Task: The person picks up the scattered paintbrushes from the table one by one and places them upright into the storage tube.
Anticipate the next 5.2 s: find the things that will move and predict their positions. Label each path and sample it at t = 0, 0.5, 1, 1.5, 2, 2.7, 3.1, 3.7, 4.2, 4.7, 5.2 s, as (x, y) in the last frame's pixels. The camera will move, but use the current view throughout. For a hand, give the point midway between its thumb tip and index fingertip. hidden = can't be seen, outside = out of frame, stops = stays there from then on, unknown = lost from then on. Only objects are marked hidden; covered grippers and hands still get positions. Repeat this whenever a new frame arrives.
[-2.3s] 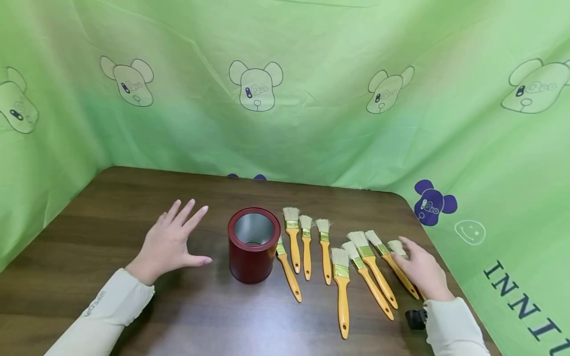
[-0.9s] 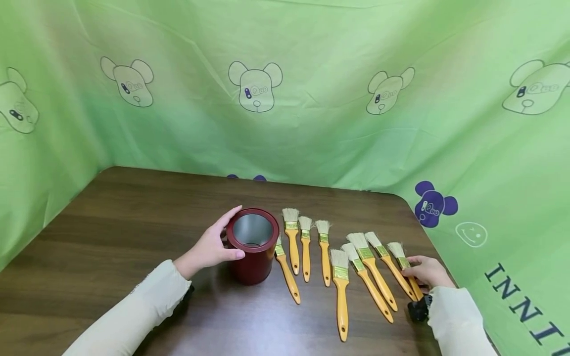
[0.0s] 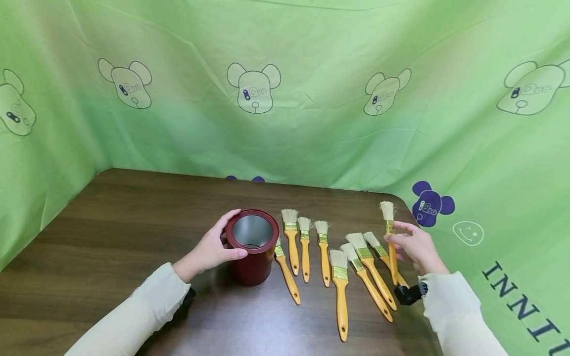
small paintbrush with orange handle: (391, 241) (359, 225) (323, 214) (296, 186) (267, 185) (251, 208) (257, 210) (251, 234) stops
right hand: (402, 231) (375, 213) (338, 199) (312, 173) (283, 175) (267, 206) (273, 208) (310, 203) (365, 228) (398, 239) (397, 247)

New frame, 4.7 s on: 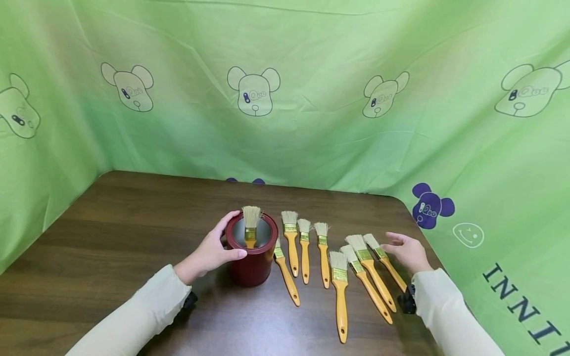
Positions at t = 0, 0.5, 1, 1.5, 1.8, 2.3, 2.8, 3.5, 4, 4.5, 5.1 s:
narrow paintbrush with orange handle: (387, 263) (387, 261) (387, 263) (383, 251) (380, 244) (357, 226) (328, 209) (277, 190) (265, 191) (263, 200) (267, 205)
right hand: (398, 241) (397, 250) (395, 258) unknown

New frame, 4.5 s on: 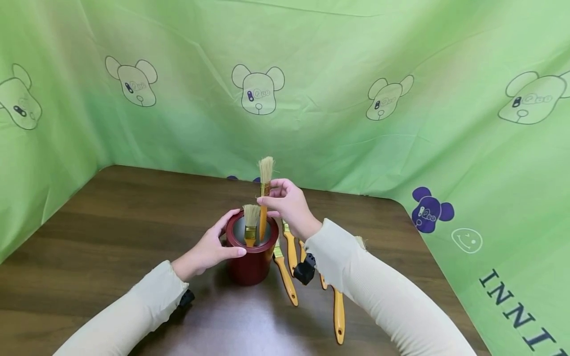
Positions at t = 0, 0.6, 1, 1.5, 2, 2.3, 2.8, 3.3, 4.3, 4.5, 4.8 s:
narrow paintbrush with orange handle: (265, 200) (268, 205) (258, 223) (251, 228) stops
wide paintbrush with orange handle: (370, 271) (370, 271) (370, 271) (370, 271) (370, 271) (370, 271) (370, 271) (369, 270) (372, 261) (371, 252) (370, 243)
right hand: (277, 192) (281, 197) (285, 198) (325, 213) (374, 236) (384, 252) (381, 261) (379, 262) (381, 255) (379, 246) (379, 237)

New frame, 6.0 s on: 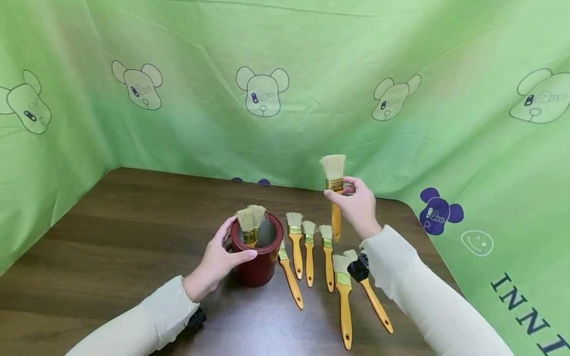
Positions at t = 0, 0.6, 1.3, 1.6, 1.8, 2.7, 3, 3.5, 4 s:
wide paintbrush with orange handle: (336, 199) (311, 180) (293, 175) (279, 191) (275, 195) (268, 212) (261, 231) stops
right hand: (349, 185) (330, 168) (311, 164) (296, 178) (293, 183) (284, 207) (303, 199) (340, 217) (379, 258)

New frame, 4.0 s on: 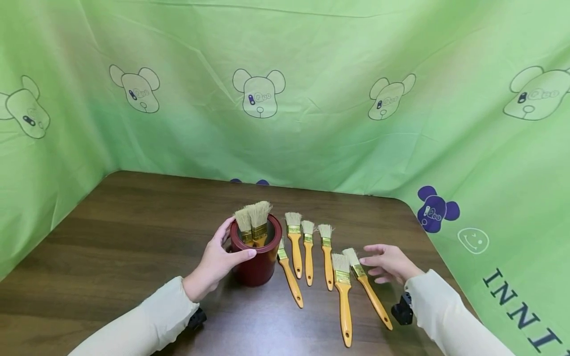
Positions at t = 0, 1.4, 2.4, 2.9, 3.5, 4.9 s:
slim paintbrush with orange handle: (368, 287) (366, 283) (365, 258) (352, 234) (325, 204) (268, 201)
right hand: (377, 256) (375, 276) (372, 250) (361, 221) (340, 196) (287, 192)

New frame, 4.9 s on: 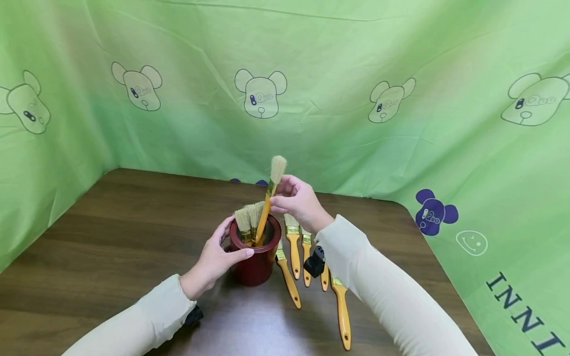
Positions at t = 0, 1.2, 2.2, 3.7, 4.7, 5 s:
slim paintbrush with orange handle: (268, 201) (267, 231) stops
large paintbrush with orange handle: (342, 300) (342, 300) (342, 300) (359, 284) (355, 271) (349, 256)
right hand: (286, 192) (345, 230) (351, 280) (357, 271) (358, 263) (354, 249)

